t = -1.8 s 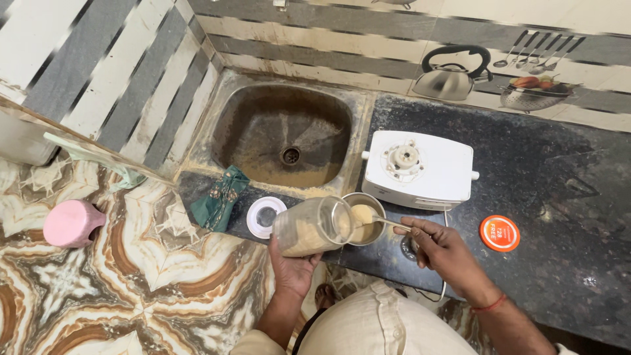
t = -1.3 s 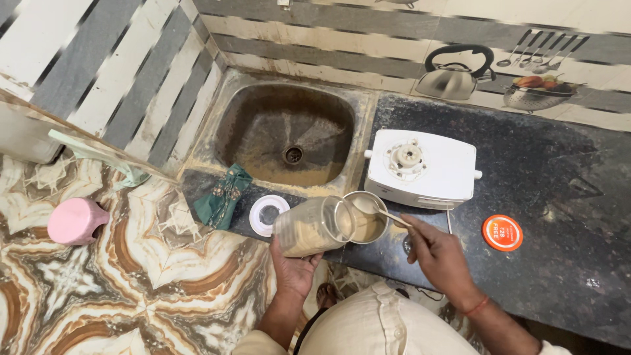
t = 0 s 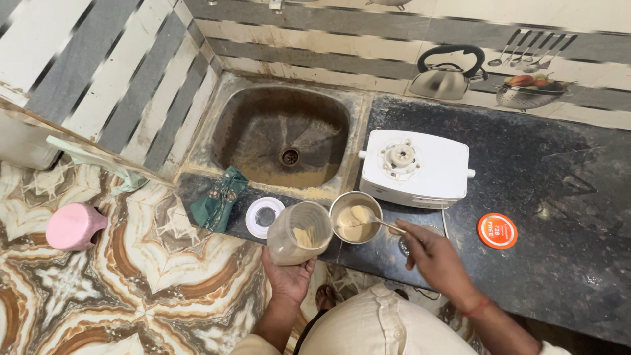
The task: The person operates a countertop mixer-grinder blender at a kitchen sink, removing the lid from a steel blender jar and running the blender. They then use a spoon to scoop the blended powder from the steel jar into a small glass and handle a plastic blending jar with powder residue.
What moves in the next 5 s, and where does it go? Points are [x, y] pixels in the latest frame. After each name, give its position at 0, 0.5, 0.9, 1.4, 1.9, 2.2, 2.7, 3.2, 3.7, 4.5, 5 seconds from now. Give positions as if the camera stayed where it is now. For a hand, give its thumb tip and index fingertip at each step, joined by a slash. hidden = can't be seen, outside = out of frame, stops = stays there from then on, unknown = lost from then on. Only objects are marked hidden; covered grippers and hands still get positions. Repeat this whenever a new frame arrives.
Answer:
clear plastic jar: [299, 234] [299, 246] [364, 242] [454, 236] [575, 210] [607, 198] [573, 194] stops
metal spoon: [383, 222] [410, 222] [503, 242] [508, 246] stops
steel blender jar: [356, 218] [356, 218] [356, 218] [356, 218] [356, 218] [356, 218] [356, 218] [356, 218] [349, 217] [339, 216] hidden
white round blender lid: [264, 217] [264, 217] [264, 217] [264, 217] [264, 217] [264, 217] [264, 217] [268, 217] [334, 223] [348, 216] [354, 208]
left hand: [264, 244]/[290, 232] [293, 243]/[329, 232] [348, 235]/[381, 234] [408, 223]/[444, 232] [452, 255]/[451, 260] [389, 276]/[389, 283] [302, 242]/[289, 234] [281, 232]/[276, 225] [303, 205]/[317, 210] [333, 201]/[336, 195] [331, 200]/[336, 195]
right hand: [405, 241]/[396, 224] [434, 242]/[429, 225] [513, 252]/[516, 250] [510, 274]/[527, 229] [545, 233]/[603, 197] [575, 206]/outside [549, 237]/[598, 231] [445, 260]/[467, 235] [311, 262]/[336, 193] [328, 242]/[334, 191] [333, 240]/[335, 196]

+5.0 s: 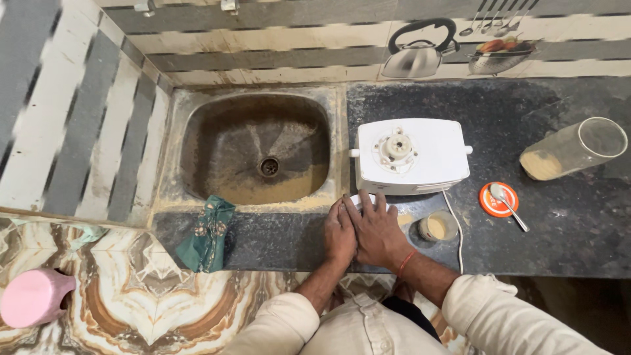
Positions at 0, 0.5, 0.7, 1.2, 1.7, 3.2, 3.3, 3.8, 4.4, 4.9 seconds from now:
steel blender jar: hidden hidden hidden hidden hidden [403, 127] [405, 131] [404, 143] [410, 152] [416, 151]
white round blender lid: [363, 207] [363, 205] [363, 206] [363, 206] [364, 205] [398, 94] [403, 90] [402, 98] [430, 107] [427, 109]
left hand: [342, 206]/[344, 199] [343, 205]/[345, 198] [343, 205]/[345, 199] [343, 205]/[344, 199] [343, 207]/[344, 198] [388, 102]/[388, 92] [390, 105]/[389, 93] [390, 104]/[388, 93] [443, 94]/[419, 70] [442, 96]/[419, 76]
right hand: [357, 248]/[348, 201] [356, 247]/[347, 202] [357, 246]/[347, 203] [357, 247]/[347, 202] [355, 248]/[346, 201] [392, 133]/[397, 64] [388, 118]/[406, 58] [391, 121]/[405, 69] [436, 193]/[448, 168] [426, 218]/[433, 197]

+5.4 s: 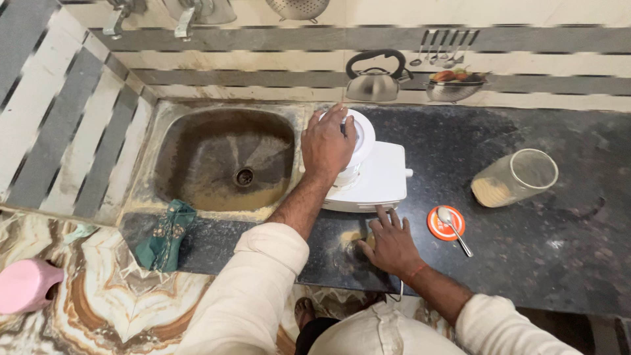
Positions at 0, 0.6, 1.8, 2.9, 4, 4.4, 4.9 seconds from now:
white round blender lid: [351, 136] [344, 138] [344, 131] [339, 131] stops
left hand: [350, 120]/[344, 111] [336, 117]/[334, 113] [326, 110]/[319, 110] [324, 108]/[319, 116] stops
right hand: [362, 246]/[374, 226] [368, 247]/[382, 227] [362, 239]/[374, 228] [350, 106]/[348, 106] [351, 107]/[349, 106] [351, 107]/[351, 106] [350, 106]/[353, 102]

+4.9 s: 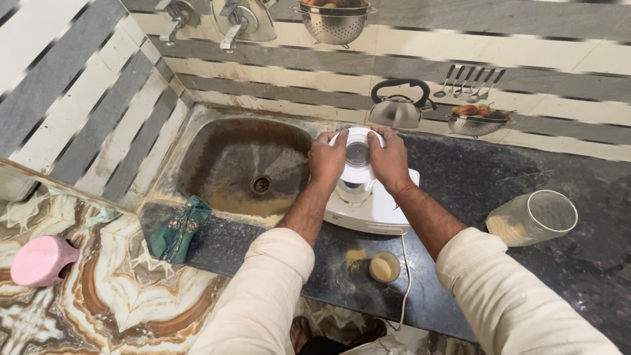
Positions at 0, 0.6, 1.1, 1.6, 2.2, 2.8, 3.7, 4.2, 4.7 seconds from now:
steel blender jar: [354, 187] [354, 187] [354, 189] [356, 191] [291, 237] [260, 260] [276, 264] [274, 252] [273, 261]
white round blender lid: [357, 154] [356, 154] [355, 156] [355, 158] [293, 232] [263, 258] [244, 260] [235, 261] [188, 307]
left hand: [345, 132]/[340, 138] [345, 133]/[340, 138] [338, 146]/[338, 142] [336, 152]/[334, 149] [279, 228]/[278, 216] [254, 257]/[262, 250] [284, 281]/[282, 269] [281, 279]/[278, 272] [200, 289]/[224, 303]
right hand: [370, 133]/[373, 129] [370, 133]/[371, 130] [369, 135]/[367, 135] [362, 133]/[357, 135] [300, 208]/[303, 203] [265, 236]/[272, 231] [243, 237]/[259, 232] [232, 244]/[255, 237] [198, 349]/[204, 336]

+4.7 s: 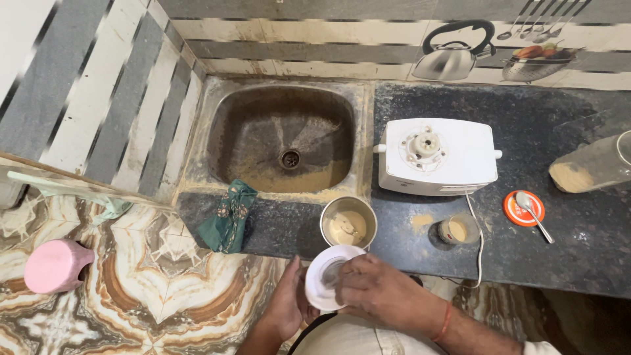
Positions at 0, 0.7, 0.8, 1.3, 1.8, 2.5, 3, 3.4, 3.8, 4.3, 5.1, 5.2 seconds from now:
metal spoon: [533, 215] [533, 215] [533, 215] [533, 215] [533, 215] [533, 215] [533, 215] [533, 215] [533, 215] [532, 211] [479, 238] [469, 240]
steel blender jar: [348, 224] [348, 224] [348, 224] [348, 224] [348, 224] [348, 225] [357, 231] [355, 235] [356, 235] [355, 230] [361, 233] [366, 232]
white round blender lid: [335, 277] [274, 235] [274, 234] stops
small drinking glass: [457, 230] [457, 230] [457, 230] [458, 231] [456, 232] [457, 230] [408, 230] [409, 229] [417, 226] stops
left hand: [296, 260]/[323, 271] [272, 243]/[275, 240] [274, 240]/[276, 236] [273, 243]/[268, 243] [307, 243]/[296, 237] [348, 242]/[346, 230] [343, 236]/[333, 202] [353, 246]/[340, 216] [350, 235]/[332, 212] [349, 246]/[322, 222] [355, 253]/[333, 232] [359, 256]/[338, 233]
right hand: [345, 317]/[348, 303] [421, 240]/[431, 234] [452, 240]/[470, 232] [436, 248]/[448, 220] [441, 242]/[469, 212] [449, 240]/[470, 209] [404, 240]/[416, 206] [403, 241]/[428, 207] [529, 233]/[558, 226] [538, 223]/[545, 222] [500, 252]/[495, 257] [492, 251]/[485, 253]

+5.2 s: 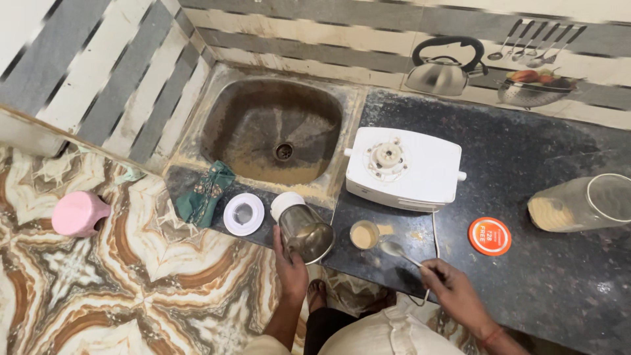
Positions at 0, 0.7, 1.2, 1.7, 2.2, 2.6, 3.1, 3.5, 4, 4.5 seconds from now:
metal spoon: [406, 256] [337, 236] [351, 236] [351, 244] [359, 239] [383, 240] [380, 240] [363, 252] [353, 250] [368, 241]
steel blender jar: [304, 230] [310, 232] [319, 234] [326, 234] [327, 237] [319, 236] [318, 237] [336, 232] [332, 238] [324, 237]
left hand: [292, 251]/[276, 225] [297, 251]/[285, 224] [317, 255]/[309, 214] [323, 248]/[316, 211] [311, 248]/[301, 215] [304, 249]/[290, 221] [308, 255]/[286, 224] [338, 258]/[332, 222] [322, 250]/[305, 217] [309, 252]/[295, 222]
right hand: [422, 271]/[418, 272] [364, 244]/[357, 234] [363, 244]/[356, 231] [364, 246]/[356, 240] [380, 243]/[370, 239] [403, 249]/[394, 240] [405, 259]/[394, 241] [373, 255]/[366, 240] [373, 257]/[362, 248] [396, 250]/[383, 241]

